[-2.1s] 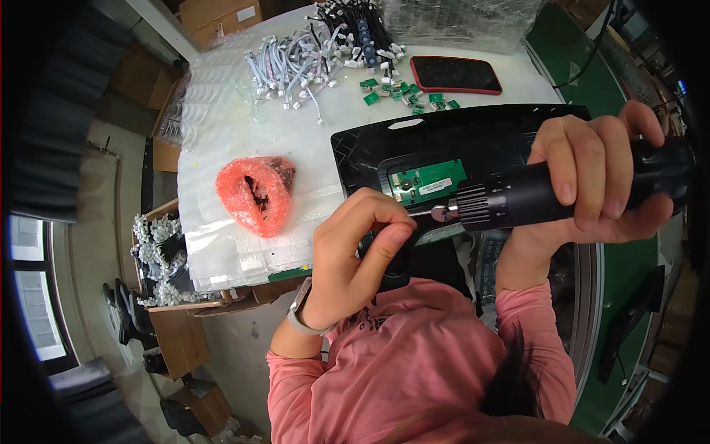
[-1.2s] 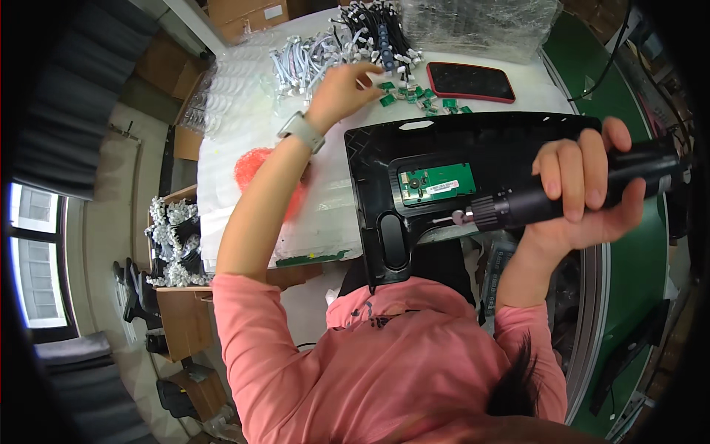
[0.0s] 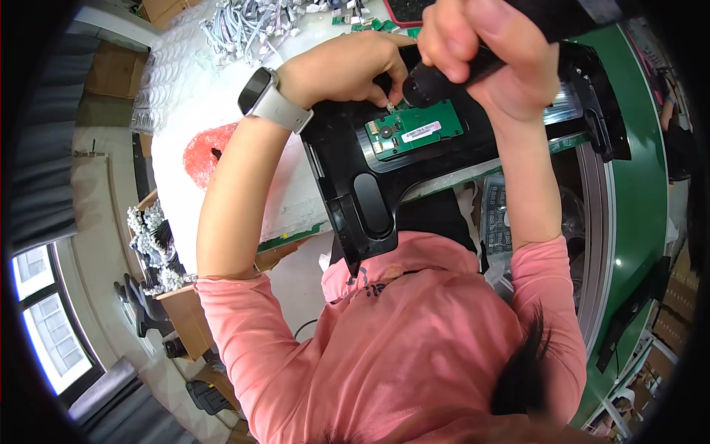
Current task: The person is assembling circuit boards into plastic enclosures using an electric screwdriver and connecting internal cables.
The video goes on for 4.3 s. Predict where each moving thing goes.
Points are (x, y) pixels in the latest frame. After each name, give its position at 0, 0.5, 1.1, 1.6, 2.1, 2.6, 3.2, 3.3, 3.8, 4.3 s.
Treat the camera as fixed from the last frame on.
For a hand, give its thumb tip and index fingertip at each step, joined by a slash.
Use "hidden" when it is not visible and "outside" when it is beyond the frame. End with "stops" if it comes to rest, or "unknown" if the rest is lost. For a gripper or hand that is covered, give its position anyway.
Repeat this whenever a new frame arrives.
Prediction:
black electric screwdriver: (499, 39) (449, 25) (422, 22) (404, 28) (402, 29) (411, 30) outside (559, 5) (532, 31) (532, 31)
left hand: (380, 105)/(389, 94) (376, 102)/(398, 80) (371, 111)/(409, 78) (378, 96)/(388, 84) (371, 102)/(401, 83) (369, 103)/(390, 94) (374, 105)/(390, 94) (379, 73)/(392, 60) (268, 27)/(262, 23) (260, 8)/(258, 2)
right hand: outside (392, 19)/outside (363, 27)/outside (349, 61)/(345, 9) (347, 52)/outside (333, 92)/(324, 25) unknown

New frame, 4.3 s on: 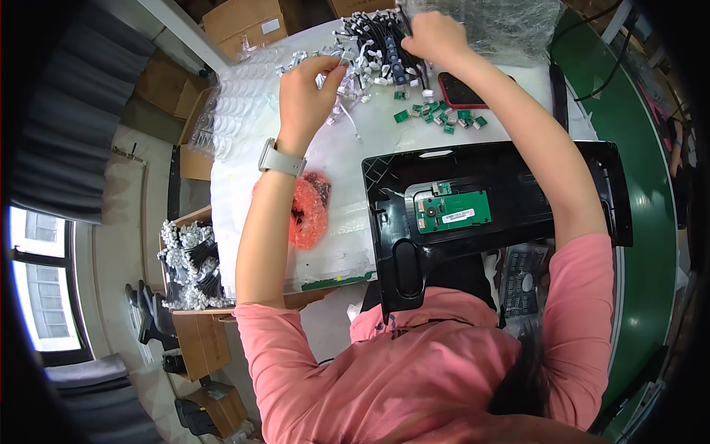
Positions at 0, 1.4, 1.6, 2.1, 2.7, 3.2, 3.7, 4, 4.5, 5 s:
black plastic enclosure with green board: (494, 200) (494, 200) (493, 198) (502, 196) (510, 207) (510, 207) (510, 207) (498, 202) (494, 203) (492, 209)
short white cable: (342, 69) (409, 203) (411, 200) (378, 147) hidden hidden (413, 198) (413, 198) (413, 198) (435, 189)
black cable with white connectors: (406, 22) (471, 158) (465, 156) (459, 157) (600, 197) (342, 197) (310, 195) (313, 192) (337, 219) (337, 205)
left hand: (342, 71)/(341, 64) (392, 204)/(394, 204) (396, 200)/(396, 200) (420, 196)/(429, 182) (557, 214)/(554, 198) (506, 204)/(528, 195) (393, 218)/(397, 216) (396, 213)/(400, 211) (416, 229)/(423, 222) (381, 248)/(375, 241)
right hand: (420, 38)/(422, 36) (479, 190)/(490, 194) (484, 184)/(492, 177) (478, 190)/(484, 184) (601, 243)/(588, 208) (495, 201)/(508, 191) (468, 211)/(477, 204) (477, 199)/(485, 186) (461, 181)/(466, 169) (462, 179)/(461, 170)

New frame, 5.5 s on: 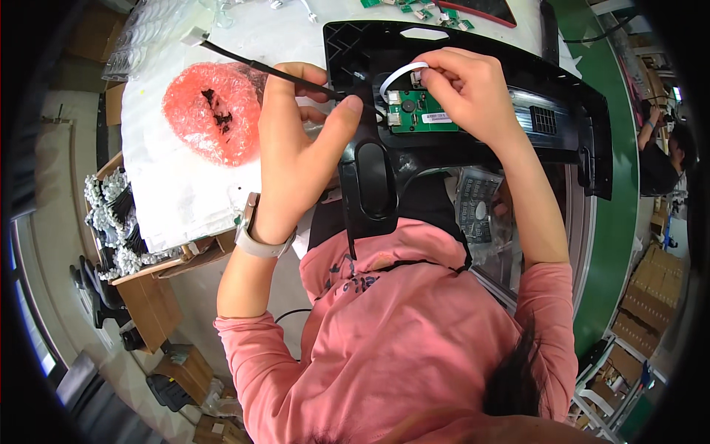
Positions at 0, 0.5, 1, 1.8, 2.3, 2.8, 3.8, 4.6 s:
black plastic enclosure with green board: (479, 105) (476, 106) (482, 117) (495, 120) (495, 121) (487, 117) (627, 249) (616, 289)
black cable with white connectors: (283, 74) (281, 74) (297, 61) (293, 40) (288, 44) (298, 57) (634, 216) hidden
left hand: (354, 103)/(323, 81) (352, 105)/(322, 82) (359, 87)/(325, 50) (341, 83)/(316, 69) (344, 85)/(322, 69) (352, 85)/(327, 55) (620, 241)/(613, 224) (457, 192)/(466, 183)
right hand: (428, 73)/(423, 62) (420, 76)/(415, 67) (461, 131)/(464, 113) (477, 238)/(491, 244) (466, 148)/(465, 140) (470, 143)/(473, 133) (444, 259)/(437, 251) (412, 224)/(412, 222)

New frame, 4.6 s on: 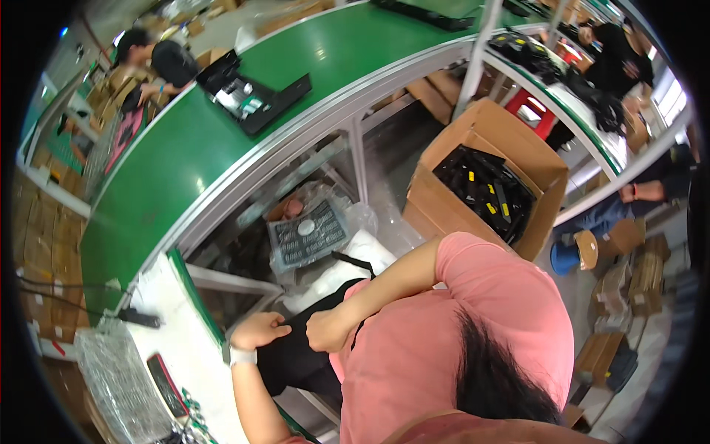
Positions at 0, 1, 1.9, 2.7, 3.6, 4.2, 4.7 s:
black electric screwdriver: (140, 319) (140, 319) (140, 319) (140, 319) (140, 319) (127, 299) (120, 395)
black plastic enclosure with green board: hidden (125, 192) (125, 192) (164, 126) (230, 399) (209, 386) (209, 386)
left hand: (285, 325)/(277, 313) (274, 320)/(265, 306) (287, 316)/(278, 309) outside outside outside (214, 426)/(217, 419)
right hand: (329, 342)/(329, 340) (322, 347)/(324, 343) (180, 264)/(180, 257) (164, 128)/(167, 131) (171, 347)/(167, 348) (121, 312)/(125, 304) (89, 370)/(89, 393)

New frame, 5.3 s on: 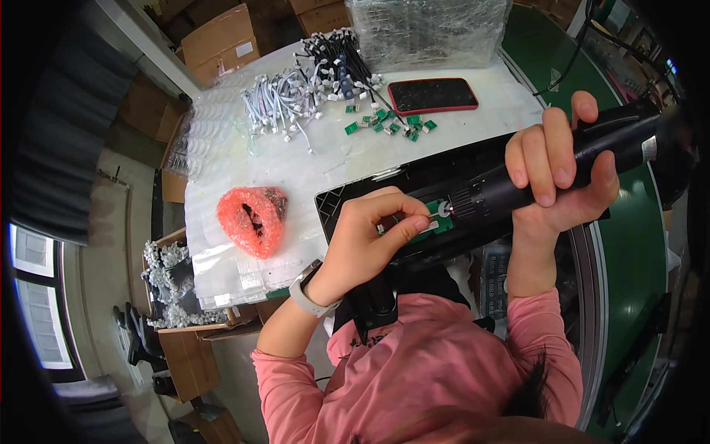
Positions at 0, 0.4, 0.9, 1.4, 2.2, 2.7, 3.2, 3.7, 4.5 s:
black electric screwdriver: (549, 169) (528, 163) (553, 177) (544, 171) (542, 178) (532, 180) (532, 191) (534, 198) (516, 200)
left hand: (423, 220)/(420, 218) (415, 214)/(414, 204) (364, 131)/(362, 119) (353, 97)/(336, 97) (313, 75)/(311, 76) (353, 116)/(351, 105) (374, 131)/(370, 120) (370, 135)/(368, 125) (368, 127)/(366, 119)
right hand: (619, 162)/(589, 99) (601, 131)/(571, 90) (604, 159)/(580, 120) (573, 158)/(547, 124) (562, 163)/(538, 131) (554, 169)/(530, 135) (559, 171)/(537, 140) (571, 178)/(551, 145) (556, 173)/(540, 142)

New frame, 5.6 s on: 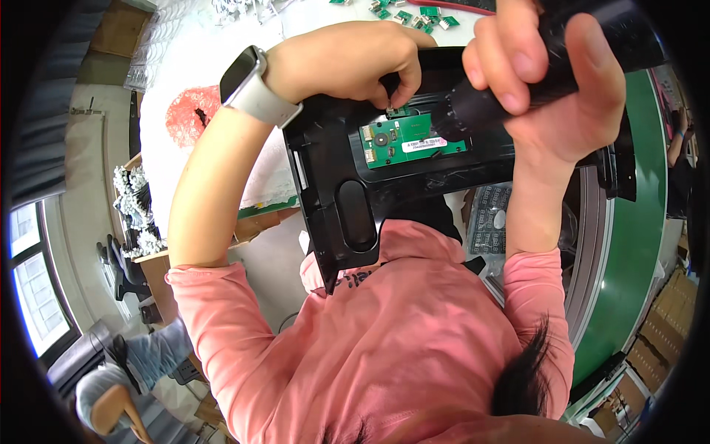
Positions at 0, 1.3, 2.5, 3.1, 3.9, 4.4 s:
black electric screwdriver: (544, 72) (437, 24) (557, 17) outside stops
left hand: (380, 104)/(388, 96) (394, 95)/(412, 71) outside outside outside outside
right hand: (639, 42)/outside (332, 90)/(326, 35) outside/(554, 3) outside outside outside

